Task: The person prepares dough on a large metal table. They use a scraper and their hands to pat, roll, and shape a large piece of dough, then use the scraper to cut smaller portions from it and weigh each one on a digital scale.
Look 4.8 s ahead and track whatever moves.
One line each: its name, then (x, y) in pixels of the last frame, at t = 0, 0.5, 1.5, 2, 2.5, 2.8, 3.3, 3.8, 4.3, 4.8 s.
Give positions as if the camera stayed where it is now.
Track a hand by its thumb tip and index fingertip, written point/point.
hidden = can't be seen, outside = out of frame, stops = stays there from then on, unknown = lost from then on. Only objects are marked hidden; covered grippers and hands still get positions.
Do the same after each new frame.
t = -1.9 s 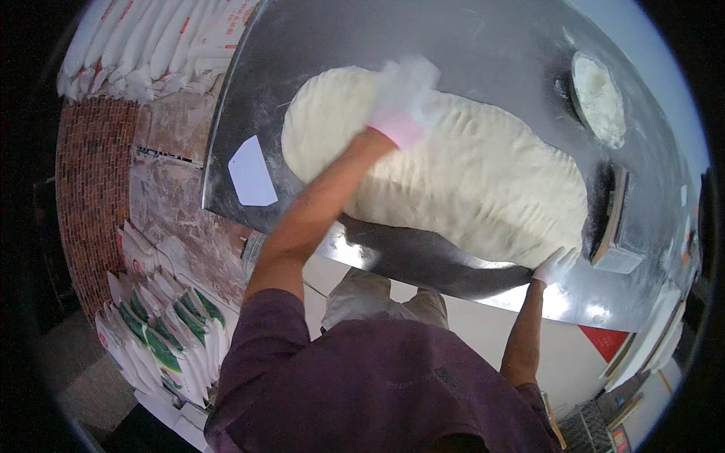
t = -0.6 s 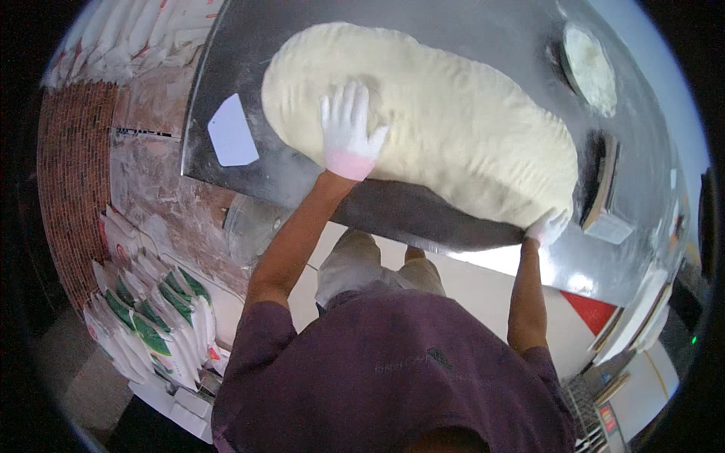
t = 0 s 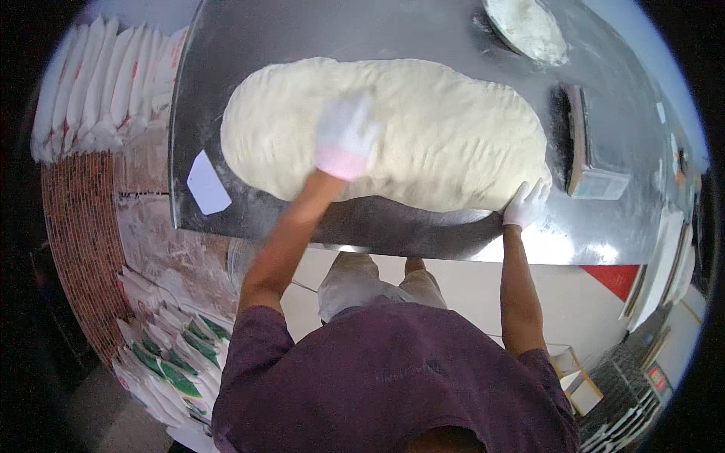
large slab of dough: (387, 134) (389, 139) (400, 149) (387, 138) (381, 131) (379, 128) (377, 120) (410, 135) stops
white plastic dough scraper: (207, 185) (207, 185) (207, 185) (207, 185) (207, 185) (201, 189) (206, 205) (222, 219) (561, 163) (581, 151)
left hand: (357, 122)/(347, 97) (396, 78)/(375, 54) (516, 146)/(517, 120) (498, 202)/(505, 176) (201, 180)/(175, 184) (213, 200)/(189, 193) (204, 221)/(183, 220) (200, 215)/(205, 205) (557, 147)/(540, 137) (574, 134)/(564, 129)
right hand: (512, 185)/(528, 182) (508, 187)/(525, 183) (497, 197)/(520, 188) (510, 184)/(530, 174) (452, 174)/(473, 153) (421, 172)/(441, 143) (391, 170)/(401, 140) (538, 202)/(557, 188) (623, 182)/(627, 179) (610, 172)/(598, 165)

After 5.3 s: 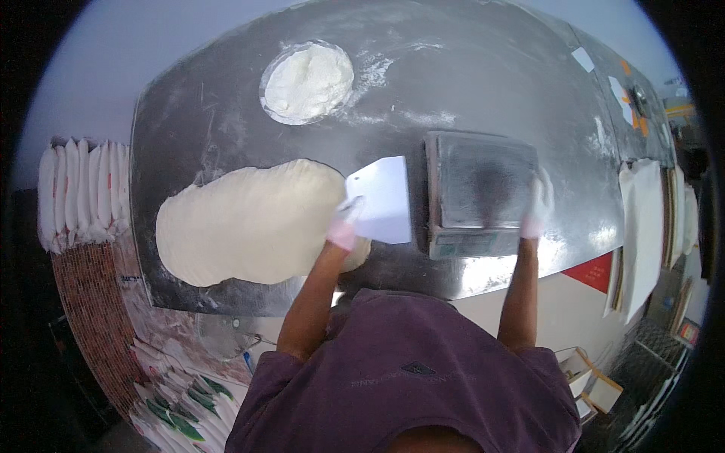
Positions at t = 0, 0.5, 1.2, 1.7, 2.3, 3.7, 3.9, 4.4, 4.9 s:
white plastic dough scraper: (379, 199) (276, 243) (276, 222) (276, 250) (301, 261) (348, 265) (354, 257) (346, 274) (348, 275)
digital scale: (480, 193) (469, 210) stops
metal bowl of flour: (307, 83) (301, 86) (341, 118) (357, 149) stops
small dough portion: hidden hidden hidden hidden hidden (402, 275) (478, 246) (470, 248) (470, 248)
left hand: (344, 198)/(347, 196) (247, 243)/(258, 238) (250, 222)/(262, 221) (247, 247)/(255, 241) (272, 260)/(273, 253) (321, 261)/(325, 258) (321, 250)/(327, 244) (316, 267)/(316, 258) (318, 265)/(319, 258)
right hand: (518, 185)/(523, 173) (318, 113)/(326, 102) (349, 135)/(365, 107) (353, 130)/(359, 119) (436, 232)/(439, 210) (396, 258)/(398, 232) (454, 223)/(462, 193) (519, 238)/(527, 227) (508, 247)/(501, 239)

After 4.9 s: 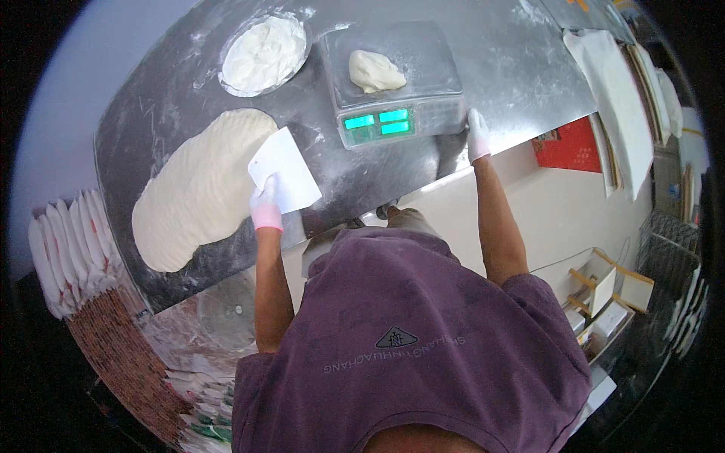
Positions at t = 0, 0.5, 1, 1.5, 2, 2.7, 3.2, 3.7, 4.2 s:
white plastic dough scraper: (283, 171) (376, 79) (381, 142) (298, 164) (292, 93) (246, 153) (199, 163) (251, 123) (257, 164)
small dough portion: (375, 71) (375, 71) (375, 71) (375, 71) (375, 71) (513, 0) outside stops
small dough portion: hidden hidden hidden hidden hidden hidden hidden (252, 124) (274, 158)
tiny dough scrap: hidden hidden (417, 132) (338, 163) stops
left hand: (254, 173)/(258, 172) (351, 90)/(338, 96) (352, 147)/(354, 145) (273, 172)/(273, 169) (266, 90)/(269, 89) (222, 148)/(224, 143) (180, 170)/(181, 171) (235, 130)/(237, 133) (237, 160)/(239, 163)
right hand: (457, 111)/(451, 110) (414, 128)/(406, 123) (396, 133)/(395, 131) (361, 177)/(363, 159) (377, 128)/(389, 107) (503, 2)/(502, 2) (241, 128)/(238, 111) (247, 154)/(250, 146) (287, 169)/(286, 142)

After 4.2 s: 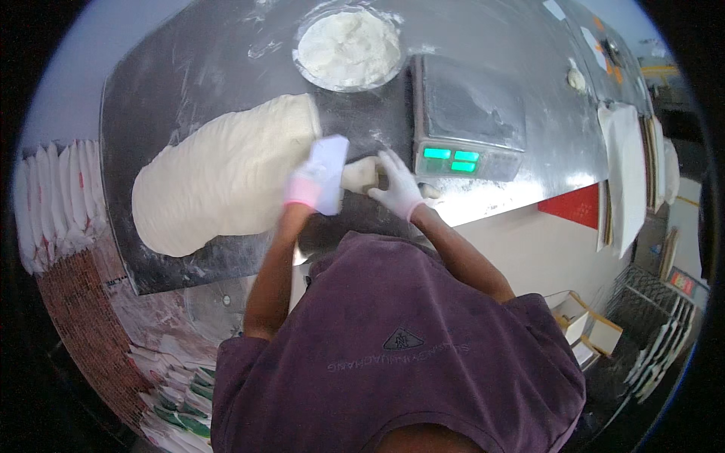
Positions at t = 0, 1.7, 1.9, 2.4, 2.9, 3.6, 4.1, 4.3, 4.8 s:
white plastic dough scraper: (327, 172) (425, 158) (395, 206) (400, 211) (362, 187) (353, 92) (355, 173) (342, 209) (373, 210)
small dough portion: (360, 174) (488, 119) stops
tiny dough scrap: (429, 191) (429, 191) (429, 191) (439, 208) (456, 197) stops
left hand: (307, 162)/(303, 165) (405, 146)/(398, 147) (378, 204)/(366, 204) (379, 205)/(375, 201) (337, 187)/(337, 182) (308, 87)/(330, 72) (327, 169)/(324, 159) (312, 201)/(312, 195) (346, 210)/(343, 208)
right hand: (361, 186)/(367, 159) (460, 179)/(453, 169) (417, 209)/(411, 201) (411, 195)/(408, 196) (443, 116)/(446, 103) (483, 156)/(492, 142) (415, 199)/(409, 187) (385, 203)/(379, 189) (411, 196)/(408, 186)

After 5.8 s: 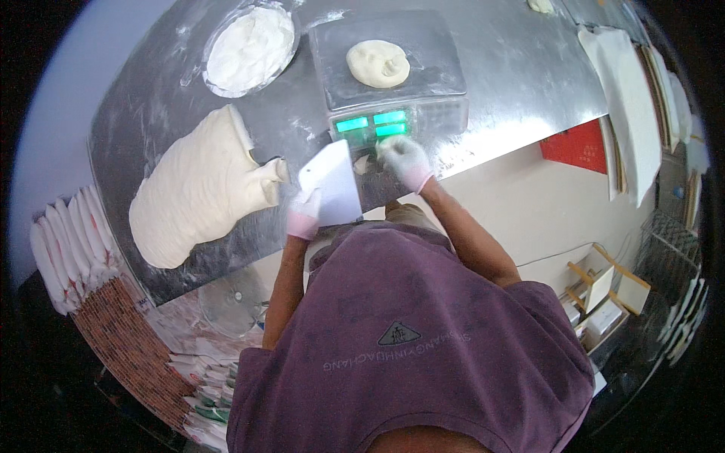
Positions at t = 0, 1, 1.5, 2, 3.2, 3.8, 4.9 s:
white plastic dough scraper: (331, 183) (281, 76) (373, 77) (230, 166) (246, 177) (256, 161) (306, 194)
small dough portion: (378, 63) (378, 63) (506, 109) (553, 18) stops
small dough portion: hidden hidden hidden hidden (265, 192) (358, 76) (343, 77)
left hand: (305, 191)/(307, 189) (243, 84)/(252, 71) (343, 84)/(344, 80) (204, 185)/(208, 181) (224, 188)/(228, 181) (225, 169)/(231, 163) (280, 192)/(280, 187)
right hand: (366, 151)/(365, 152) (440, 93)/(449, 79) (500, 97)/(490, 85) (483, 46)/(491, 38) (308, 186)/(300, 156) (378, 79)/(374, 52) (342, 168)/(347, 160)

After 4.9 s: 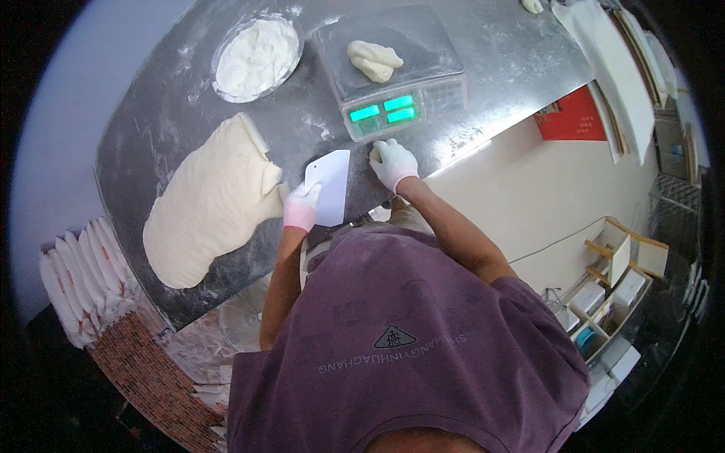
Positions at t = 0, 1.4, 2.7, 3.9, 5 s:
white plastic dough scraper: (328, 186) (306, 187) (296, 125) (258, 134) (240, 198)
small dough portion: (373, 60) (373, 60) (373, 60) (548, 35) outside
tiny dough scrap: (376, 154) (375, 49) (375, 49) hidden hidden
left hand: (303, 186)/(302, 183) (280, 198)/(279, 198) (263, 128)/(262, 128) (227, 129)/(230, 129) (217, 208)/(222, 214)
right hand: (360, 160)/(363, 153) (313, 198)/(318, 182) (440, 123)/(441, 108) (531, 22)/(536, 24) (288, 39)/(286, 31)

